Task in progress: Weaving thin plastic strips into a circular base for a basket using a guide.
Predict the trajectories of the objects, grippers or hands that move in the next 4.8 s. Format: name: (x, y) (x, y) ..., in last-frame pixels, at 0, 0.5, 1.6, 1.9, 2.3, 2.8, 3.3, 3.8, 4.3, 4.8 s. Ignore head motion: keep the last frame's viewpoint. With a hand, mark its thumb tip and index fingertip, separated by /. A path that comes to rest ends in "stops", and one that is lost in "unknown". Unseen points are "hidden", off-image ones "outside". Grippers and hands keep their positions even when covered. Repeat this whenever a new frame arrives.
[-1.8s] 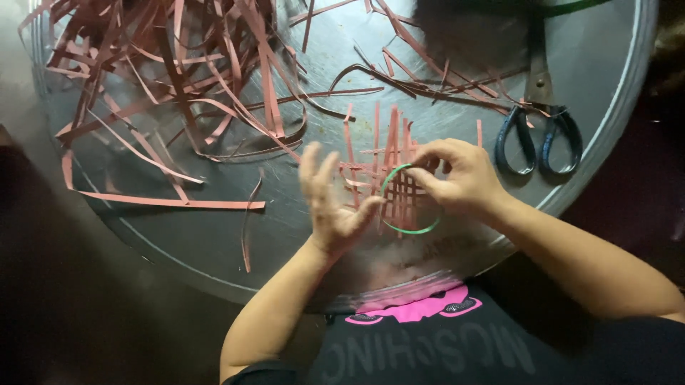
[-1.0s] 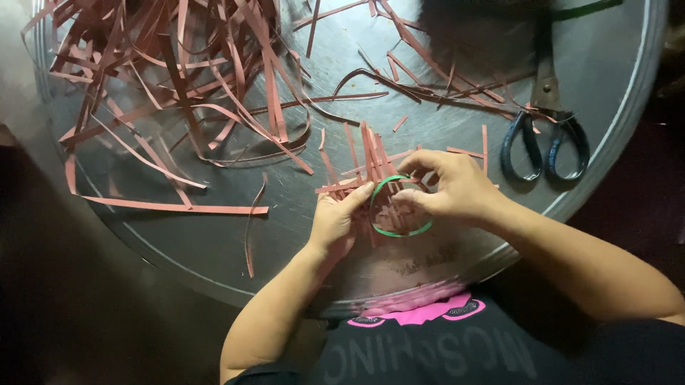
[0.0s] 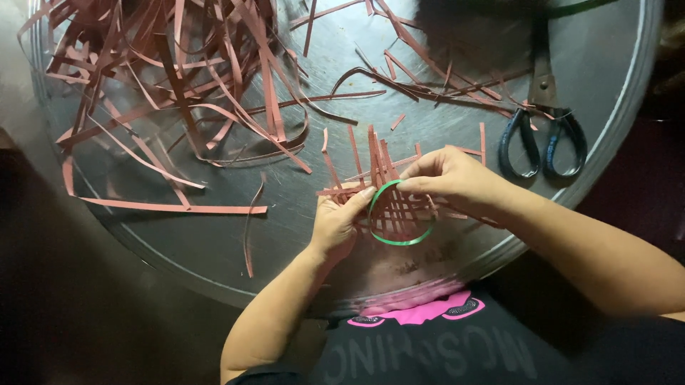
green plastic ring: (401, 212) (403, 215) (409, 221) (411, 222) (410, 221) (405, 214) (396, 208) (384, 196) (388, 191) (392, 192)
woven lattice of pink strips: (392, 203) (394, 205) (399, 212) (400, 212) (400, 212) (396, 205) (392, 201) (387, 193) (387, 184) (387, 187)
left hand: (381, 190)/(380, 182) (384, 192)/(387, 183) (384, 193)/(386, 188) (385, 196)/(388, 190) (388, 197)/(390, 193) (378, 189)/(382, 185) (375, 190)/(384, 188) (383, 183)/(383, 170) (396, 206)/(382, 168) (409, 227)/(385, 167)
right hand: (397, 196)/(391, 195) (402, 206)/(395, 201) (409, 210)/(403, 206) (408, 212)/(402, 206) (407, 212)/(402, 203) (417, 212)/(409, 196) (416, 195)/(412, 196) (406, 185)/(411, 186) (407, 158)/(419, 154) (383, 140)/(381, 124)

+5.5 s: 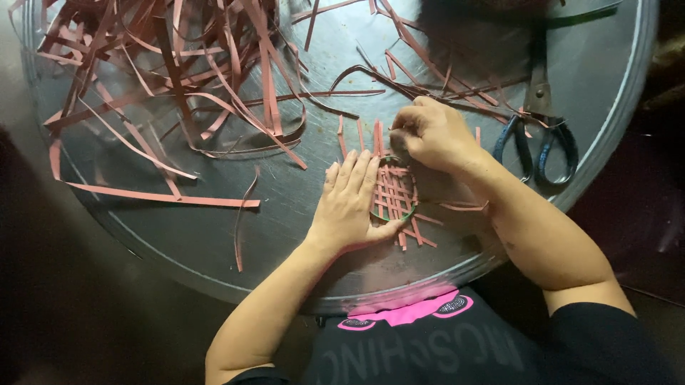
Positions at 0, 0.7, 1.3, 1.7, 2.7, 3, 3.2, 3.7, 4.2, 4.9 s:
left hand: (402, 225)/(377, 159) (402, 226)/(377, 160) (402, 224)/(376, 158) (402, 223)/(374, 171) stops
right hand: (394, 133)/(395, 129) (396, 141)/(393, 133) (402, 167)/(401, 161) (400, 173)/(397, 169) (404, 176)/(407, 175) (399, 176)/(399, 174) (400, 175)/(398, 172) (399, 172)/(399, 173) (395, 168)/(396, 169) (391, 169)/(397, 167)

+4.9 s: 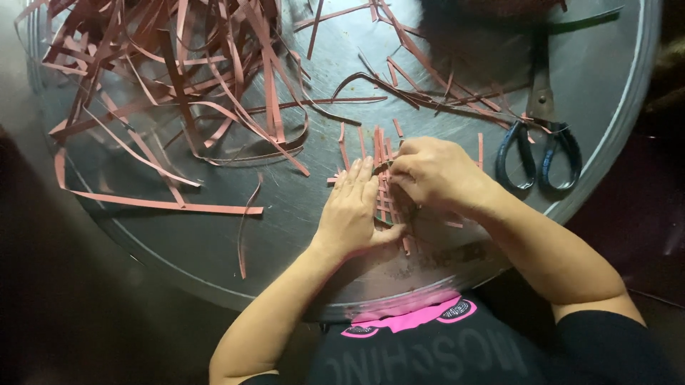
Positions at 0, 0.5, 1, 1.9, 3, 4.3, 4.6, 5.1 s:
right hand: (394, 176)/(400, 173) (399, 176)/(406, 177) (395, 174)/(398, 176) (409, 172)/(417, 174) (404, 171)/(415, 168) (448, 207)/(447, 204) (444, 216)/(447, 211) (462, 201)/(464, 197)

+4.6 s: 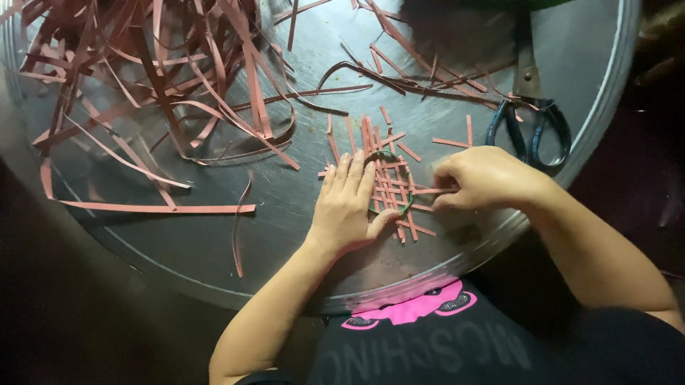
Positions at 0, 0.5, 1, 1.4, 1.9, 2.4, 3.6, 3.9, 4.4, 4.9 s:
left hand: (397, 214)/(372, 164) (398, 212)/(372, 162) (397, 213)/(372, 163) (397, 212)/(374, 161) (400, 211)/(376, 161) (400, 212)/(381, 162) (398, 207)/(387, 162) stops
right hand: (437, 200)/(439, 194) (453, 183)/(456, 179) (454, 208)/(438, 192) (454, 190)/(435, 169) (486, 142)/(474, 118) (451, 174)/(450, 173) (396, 157)/(410, 161) (398, 157)/(410, 162) (446, 173)/(441, 169) (440, 187)/(434, 187)

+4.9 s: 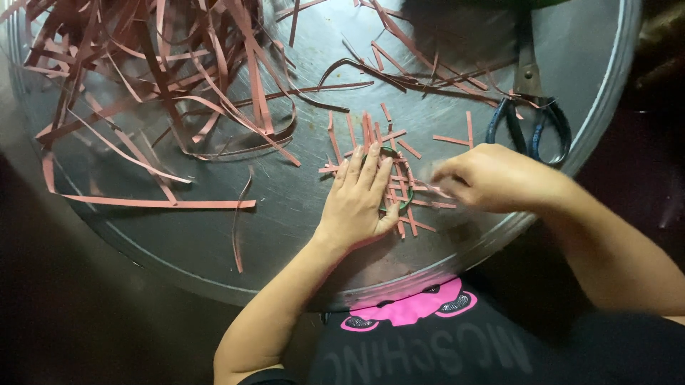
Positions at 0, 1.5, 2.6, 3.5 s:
right hand: (440, 184)/(434, 184) (425, 160)/(419, 169) (430, 178)/(436, 175) (423, 172)/(421, 170)

